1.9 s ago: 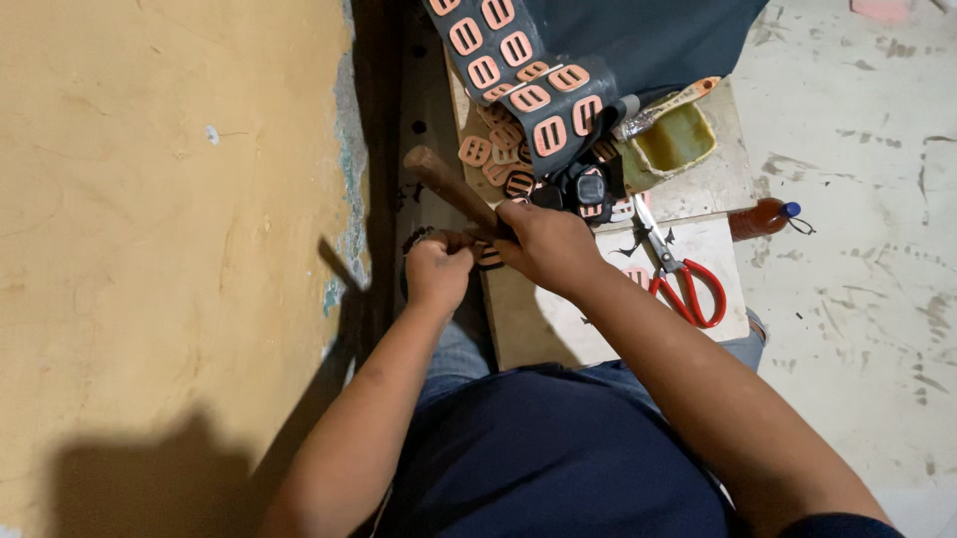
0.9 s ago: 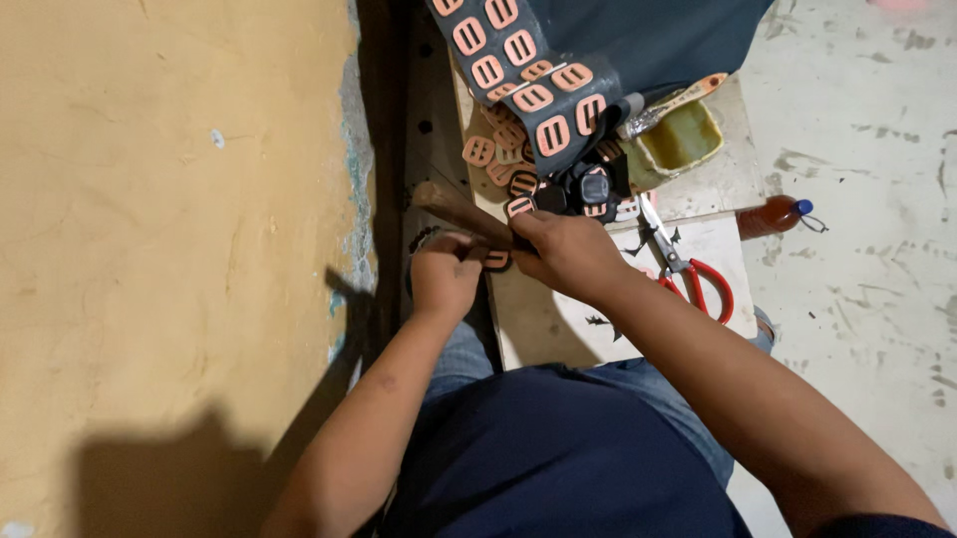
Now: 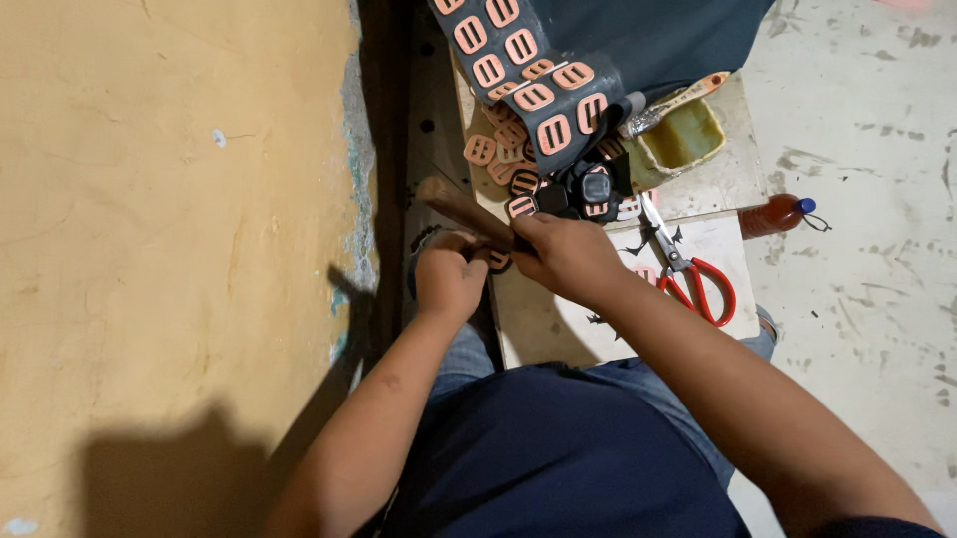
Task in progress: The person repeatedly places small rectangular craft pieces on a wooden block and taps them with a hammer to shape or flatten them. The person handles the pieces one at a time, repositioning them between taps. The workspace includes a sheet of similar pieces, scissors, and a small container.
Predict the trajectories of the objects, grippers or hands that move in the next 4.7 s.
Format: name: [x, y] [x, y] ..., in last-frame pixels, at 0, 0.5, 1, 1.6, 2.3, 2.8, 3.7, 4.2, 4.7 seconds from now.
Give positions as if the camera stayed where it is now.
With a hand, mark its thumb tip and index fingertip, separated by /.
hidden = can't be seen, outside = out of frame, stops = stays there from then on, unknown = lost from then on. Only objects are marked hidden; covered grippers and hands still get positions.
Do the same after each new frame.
wooden-handled hammer: [480, 221] [491, 226] [493, 217] [484, 206] [477, 209] [485, 196] [481, 205] [492, 207] [495, 206]
left hand: [483, 256]/[468, 265] [484, 250]/[471, 248] [486, 251]/[476, 246] [479, 251]/[479, 247] [485, 250]/[480, 245] [483, 250]/[481, 246] [486, 252]/[484, 245] [482, 251]/[475, 254] [481, 250]/[482, 242]

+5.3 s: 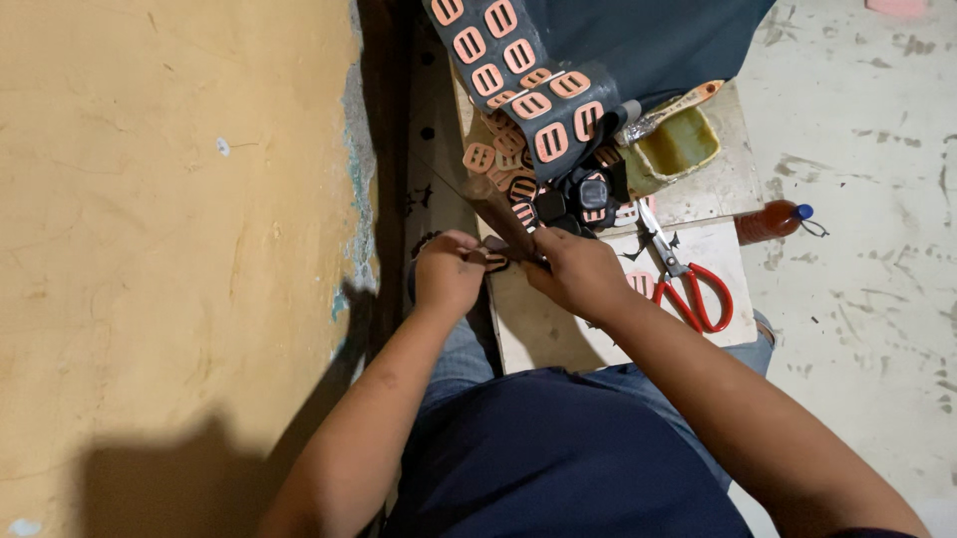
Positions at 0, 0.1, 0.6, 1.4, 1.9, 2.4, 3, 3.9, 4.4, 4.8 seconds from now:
wooden-handled hammer: [505, 223] [504, 220] [504, 211] [500, 214] [510, 220] [528, 212] [499, 200] [485, 206] [519, 208] [473, 212]
right hand: [524, 267]/[535, 250] [524, 265]/[535, 248] [525, 262]/[540, 246] [518, 260]/[528, 244] [523, 264]/[531, 246] [523, 264]/[532, 237] [520, 256]/[527, 234] [517, 257]/[518, 233] [521, 261]/[532, 243] [516, 250]/[519, 232]

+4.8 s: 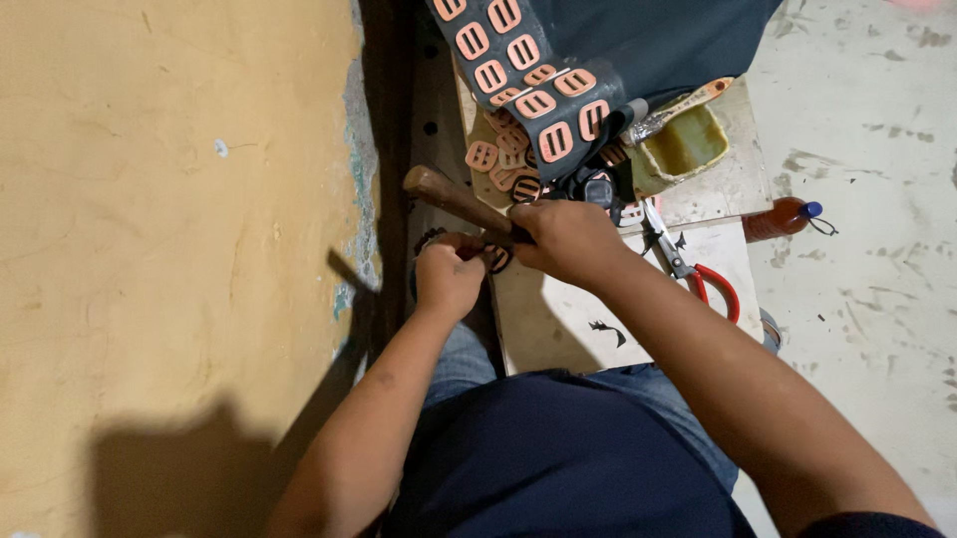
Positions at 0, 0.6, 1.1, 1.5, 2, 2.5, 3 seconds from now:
wooden-handled hammer: [476, 211] [492, 207] [494, 214] [481, 214] [631, 261] [582, 285] [559, 271]
right hand: [519, 250]/[523, 231] [527, 257]/[527, 232] [531, 259]/[531, 234] [516, 257]/[521, 233] [588, 282]/[591, 264] [623, 275]/[589, 258] [548, 294]/[555, 262]

